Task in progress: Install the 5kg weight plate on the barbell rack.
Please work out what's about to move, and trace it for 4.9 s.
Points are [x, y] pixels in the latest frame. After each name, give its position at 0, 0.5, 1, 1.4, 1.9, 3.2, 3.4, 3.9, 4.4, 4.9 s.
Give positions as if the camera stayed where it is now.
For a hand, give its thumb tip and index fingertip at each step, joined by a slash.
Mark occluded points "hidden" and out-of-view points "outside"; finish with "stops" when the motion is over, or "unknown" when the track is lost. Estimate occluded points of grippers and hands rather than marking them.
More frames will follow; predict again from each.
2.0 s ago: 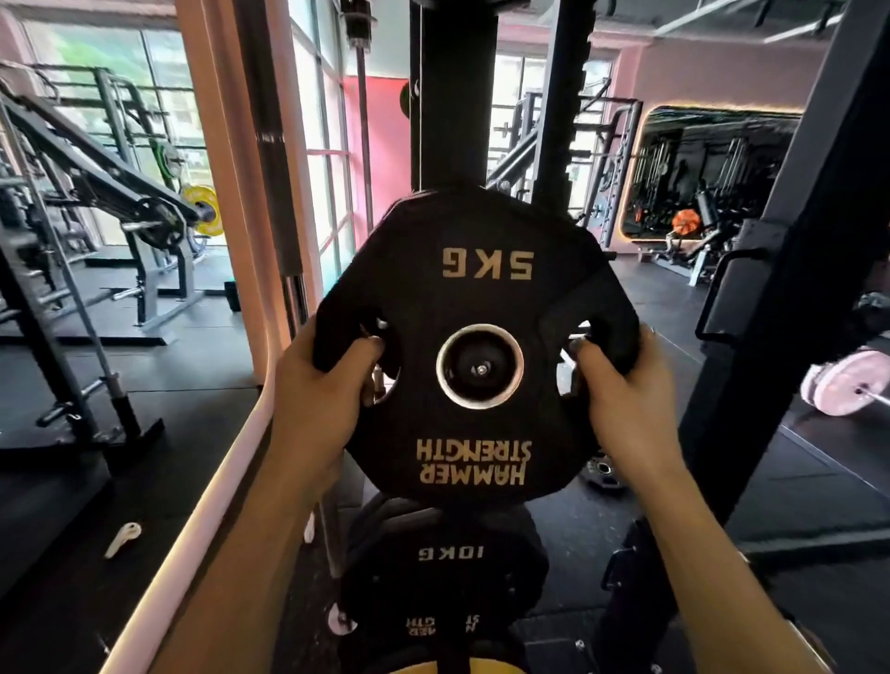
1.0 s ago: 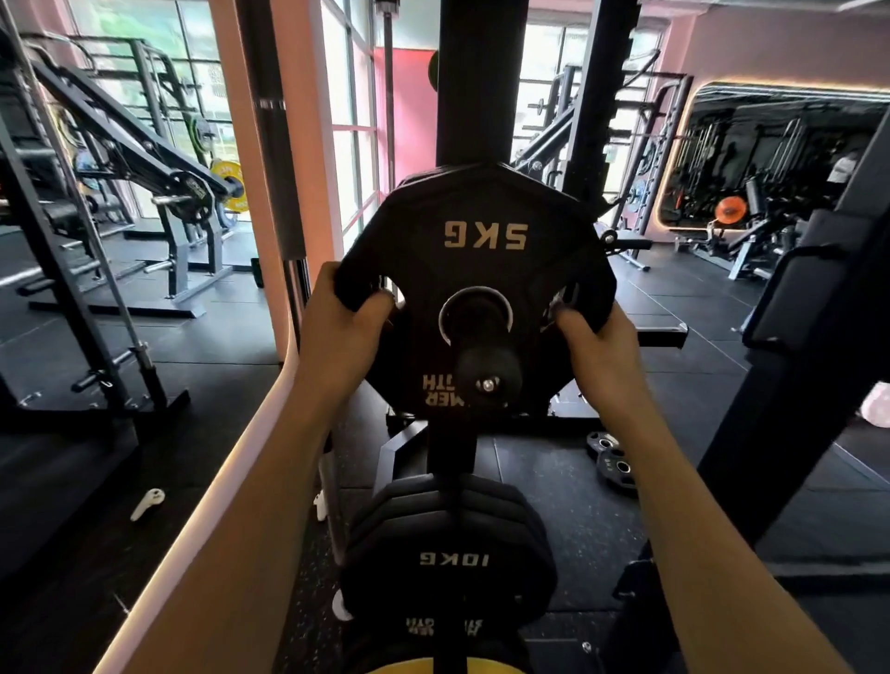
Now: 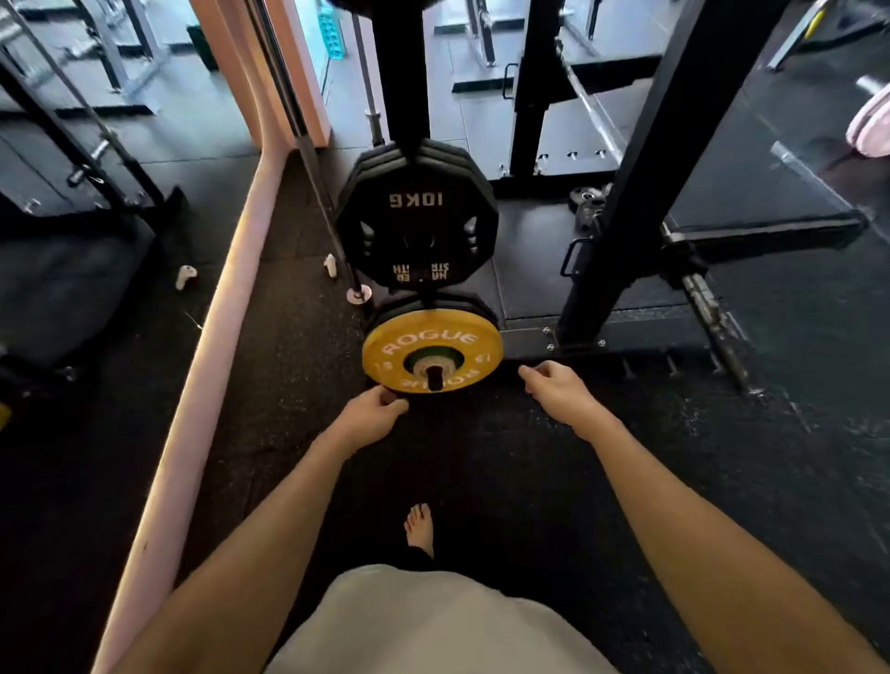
left hand: [406, 397]/[396, 402] [393, 555]/[384, 554] [531, 625]/[519, 613] outside outside outside outside outside [853, 167]/[847, 176] [757, 129]/[754, 135]
right hand: [520, 363]/[524, 380] [529, 593]/[531, 607] outside outside outside outside outside outside outside [775, 95]/[775, 99]

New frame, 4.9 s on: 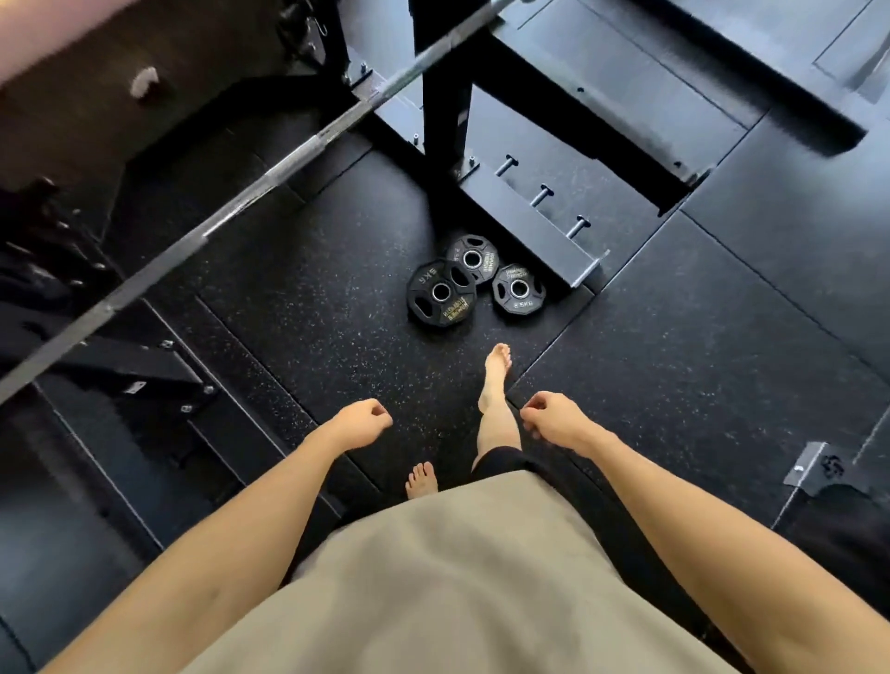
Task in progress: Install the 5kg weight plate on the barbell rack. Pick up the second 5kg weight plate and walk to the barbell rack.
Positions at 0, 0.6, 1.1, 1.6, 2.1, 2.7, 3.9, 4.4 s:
black 5kg weight plate: [441, 293] [441, 293] [441, 293] [442, 294] [445, 271] [450, 148] outside outside
left hand: [392, 416]/[391, 419] [420, 311]/[420, 315] [423, 306]/[409, 310] [420, 309]/[406, 305] [414, 280]/[402, 274] [365, 126]/[366, 147] outside unknown
right hand: [524, 405]/[524, 410] [500, 271]/[503, 277] [461, 274]/[469, 270] [462, 277]/[469, 272] [475, 254]/[482, 253] [516, 90]/[516, 109] outside outside

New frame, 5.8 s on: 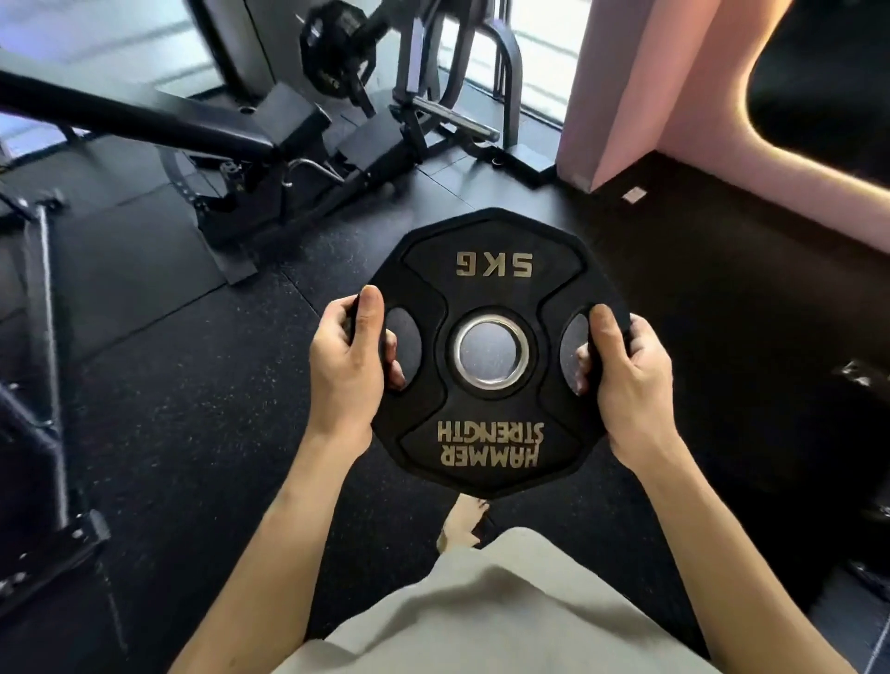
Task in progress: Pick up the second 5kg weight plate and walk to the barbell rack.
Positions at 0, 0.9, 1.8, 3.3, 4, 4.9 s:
black 5kg weight plate: [489, 352] [593, 29] outside outside outside outside
left hand: [373, 276]/[384, 300] outside/[549, 2] outside outside outside outside
right hand: [599, 296]/[597, 330] [659, 9]/[649, 32] outside outside outside outside

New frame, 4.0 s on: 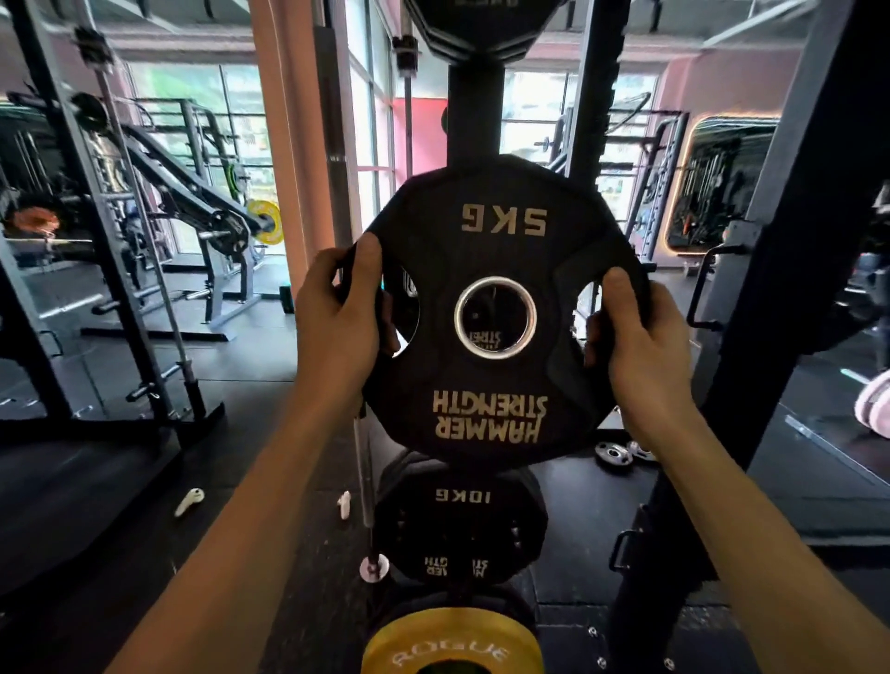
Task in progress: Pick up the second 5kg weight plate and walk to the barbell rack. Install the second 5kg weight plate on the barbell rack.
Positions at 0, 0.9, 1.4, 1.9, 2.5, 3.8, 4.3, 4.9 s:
black 5kg weight plate: [495, 314] [475, 302] [474, 291] [473, 289] [465, 324] hidden hidden hidden
left hand: [370, 237]/[380, 266] [384, 252]/[409, 266] [388, 247]/[406, 267] [406, 291]/[392, 271] [401, 629]/[396, 639] outside outside outside
right hand: [612, 269]/[603, 302] [559, 261]/[540, 278] [553, 262]/[534, 279] [532, 323]/[542, 317] [538, 621]/[539, 644] unknown

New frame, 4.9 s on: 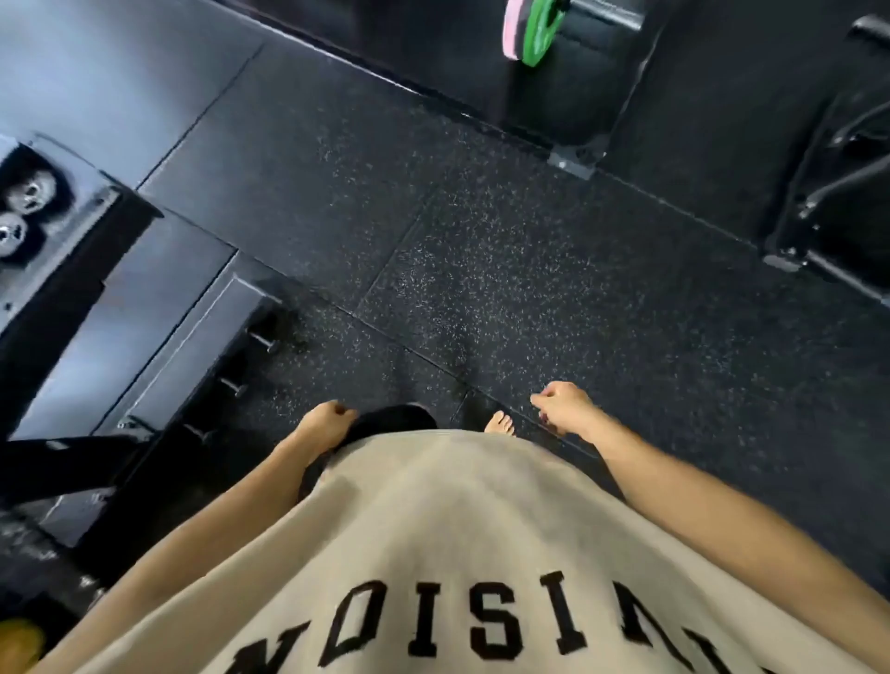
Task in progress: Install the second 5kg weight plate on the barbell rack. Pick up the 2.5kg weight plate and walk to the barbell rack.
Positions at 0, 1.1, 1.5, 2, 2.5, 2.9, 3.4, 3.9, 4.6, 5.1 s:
black 2.5kg weight plate: [31, 192] [31, 192] [31, 192] [31, 192] [31, 192] [31, 192] [36, 189] [10, 172] outside outside
left hand: [356, 412]/[350, 419] [169, 126]/[178, 146] [86, 100]/[99, 118] outside outside outside [32, 202]/[41, 213] [6, 190]/[9, 197] outside outside
right hand: [530, 399]/[537, 410] [225, 38]/[237, 43] [100, 1]/[111, 5] outside outside outside [31, 174]/[47, 167] [11, 154]/[23, 153] outside outside

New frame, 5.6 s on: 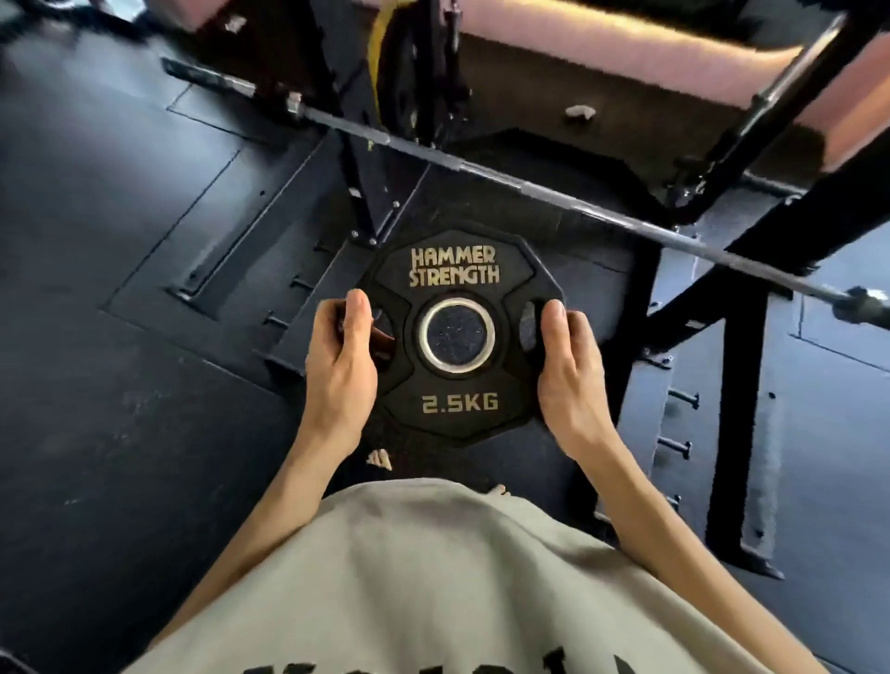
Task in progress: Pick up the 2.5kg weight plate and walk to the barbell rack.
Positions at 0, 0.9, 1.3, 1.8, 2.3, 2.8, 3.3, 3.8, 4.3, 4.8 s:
black 2.5kg weight plate: [456, 335] outside outside outside outside outside outside outside outside outside
left hand: [354, 291]/[373, 323] outside outside outside outside outside outside outside outside outside
right hand: [551, 304]/[539, 342] outside outside outside outside outside outside outside outside outside

